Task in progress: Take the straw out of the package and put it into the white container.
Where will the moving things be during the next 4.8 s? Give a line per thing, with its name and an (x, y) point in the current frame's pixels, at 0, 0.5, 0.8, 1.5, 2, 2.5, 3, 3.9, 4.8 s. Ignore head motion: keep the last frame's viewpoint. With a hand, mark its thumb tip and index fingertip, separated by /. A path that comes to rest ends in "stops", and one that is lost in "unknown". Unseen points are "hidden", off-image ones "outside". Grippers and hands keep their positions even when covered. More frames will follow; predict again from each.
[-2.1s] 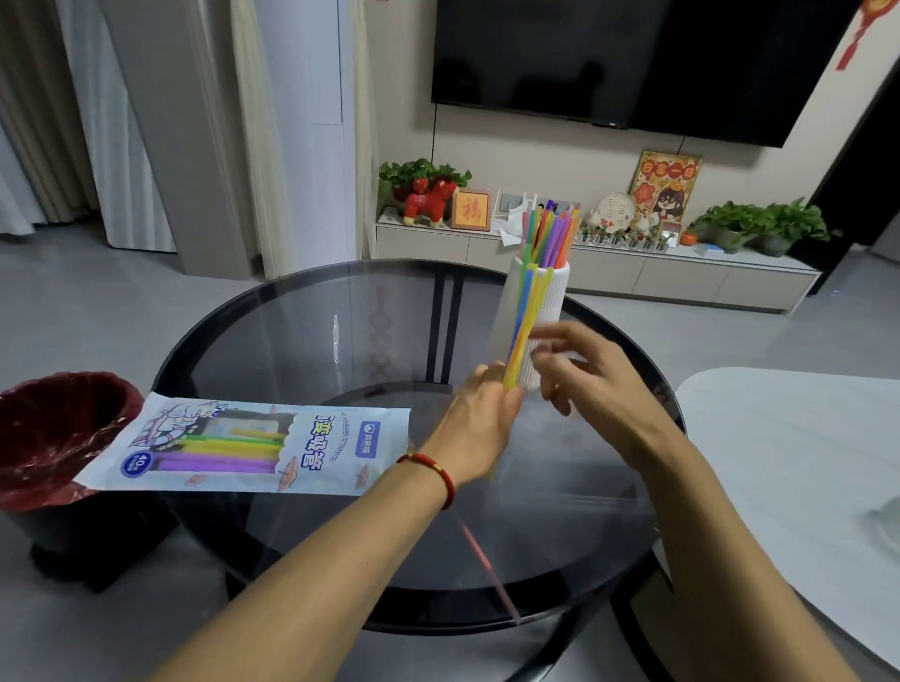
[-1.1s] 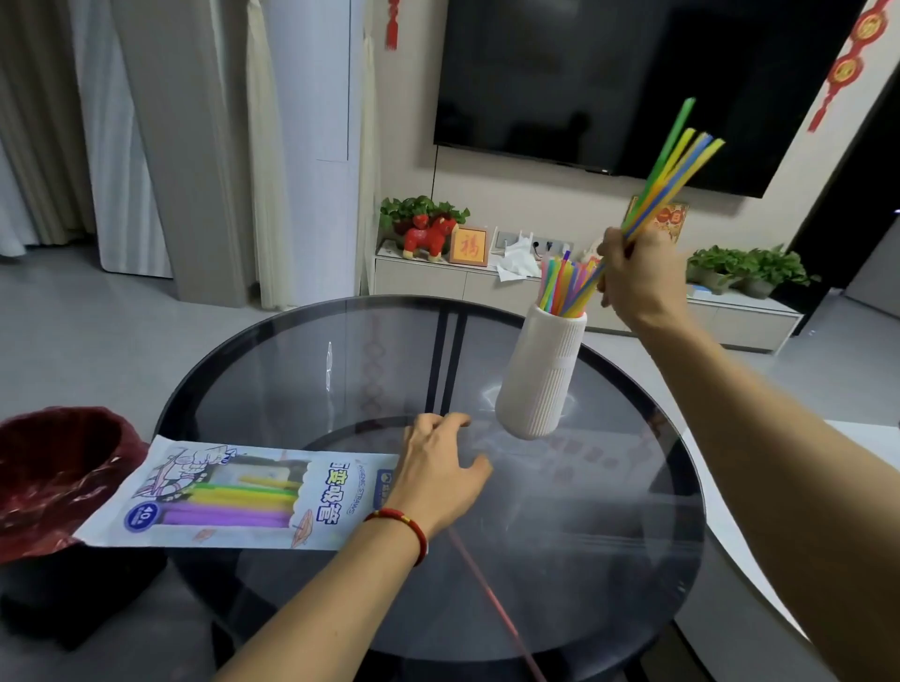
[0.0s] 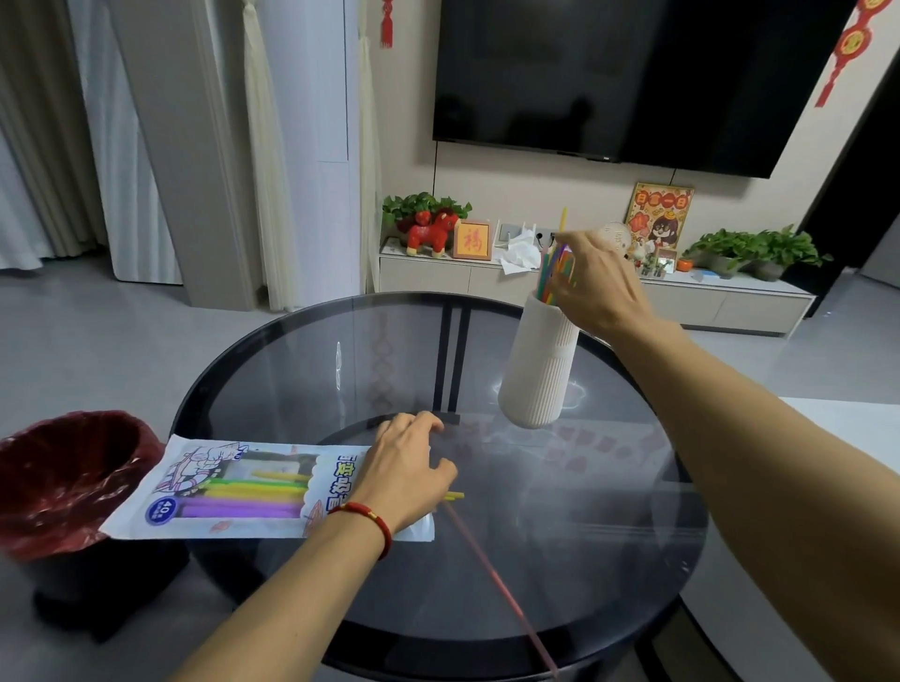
light blue plastic straw package: (278, 491) (278, 491) (278, 491) (321, 494) (310, 503) (340, 439) (328, 458) (292, 514) (294, 516)
single pink straw: (499, 584) (499, 584) (499, 584) (498, 544) (497, 519) hidden hidden hidden hidden
bunch of yellow, orange and purple straws: hidden hidden hidden hidden hidden hidden (369, 490) (451, 497) (587, 443)
left hand: (445, 451)/(441, 420) (441, 461)/(439, 424) (423, 563)/(423, 441) (442, 572)/(451, 449) (445, 570)/(446, 450) (415, 507)/(496, 441) (391, 516)/(481, 437) (471, 509)/(450, 499) (468, 511)/(453, 505)
right hand: (553, 271)/(564, 231) (551, 267)/(556, 230) (508, 428)/(530, 446) (467, 511)/(473, 501) (508, 524)/(517, 515) (496, 480)/(471, 513) (484, 493)/(477, 497) (550, 476)/(541, 472) (562, 437)/(546, 453)

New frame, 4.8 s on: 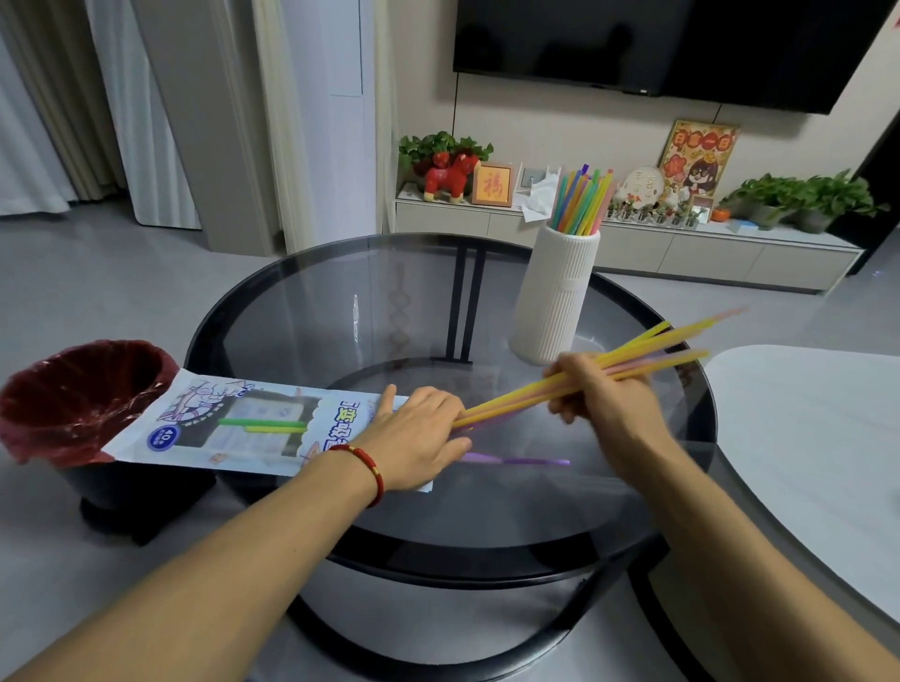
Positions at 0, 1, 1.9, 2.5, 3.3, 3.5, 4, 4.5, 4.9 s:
light blue plastic straw package: (281, 432) (281, 432) (281, 432) (281, 432) (281, 432) (281, 432) (311, 424) (324, 397) (314, 372)
bunch of yellow, orange and purple straws: (591, 373) (594, 323) (708, 108) (610, 133) (578, 203) hidden hidden hidden hidden
bunch of green, lilac and yellow straws: (330, 435) (330, 435) (330, 435) (330, 435) (330, 435) (330, 435) (330, 435) (408, 405) (412, 419)
left hand: (469, 435)/(454, 429) (489, 435)/(478, 428) (494, 408)/(490, 382) (495, 405)/(492, 381) (494, 405)/(492, 377) (498, 425)/(484, 375) (448, 497)/(460, 378) (429, 465)/(474, 372) (414, 444)/(480, 352)
right hand: (566, 366)/(549, 381) (549, 359)/(555, 370) (629, 153)/(617, 177) (564, 155)/(593, 169) (564, 174)/(579, 122) (560, 201)/(568, 156) (540, 388)/(543, 389) (508, 436)/(497, 427) (511, 401)/(494, 400)

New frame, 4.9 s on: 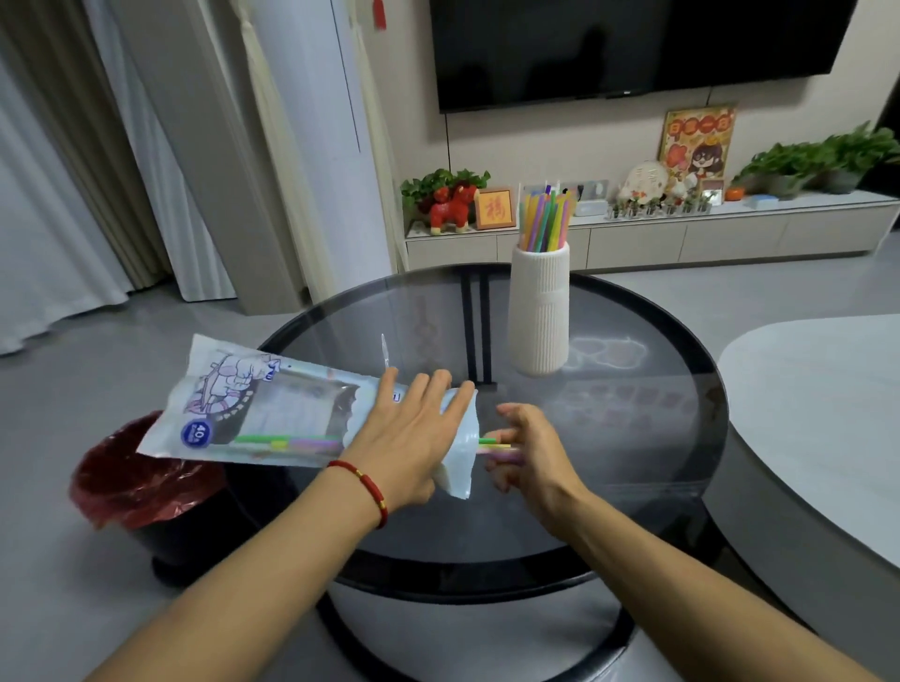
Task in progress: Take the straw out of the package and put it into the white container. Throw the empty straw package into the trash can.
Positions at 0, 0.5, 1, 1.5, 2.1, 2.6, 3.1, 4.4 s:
light blue plastic straw package: (316, 415) (325, 353) (339, 447) (349, 454) stops
bunch of green, lilac and yellow straws: (380, 446) (404, 403) (510, 424) (622, 377) (557, 398) (551, 323) (607, 241) (524, 201)
left hand: (418, 469)/(467, 376) (427, 413)/(497, 358) (419, 484)/(459, 389) (447, 497)/(469, 406) (492, 419)/(490, 409) (458, 433)/(453, 408) (473, 424)/(462, 400) (460, 407)/(449, 374)
right hand: (505, 417)/(493, 418) (475, 427)/(461, 431) (588, 413)/(591, 414) (707, 375)/(702, 370) (548, 386)/(536, 392) (543, 346)/(545, 360) (572, 257)/(569, 271) (543, 161)/(546, 70)

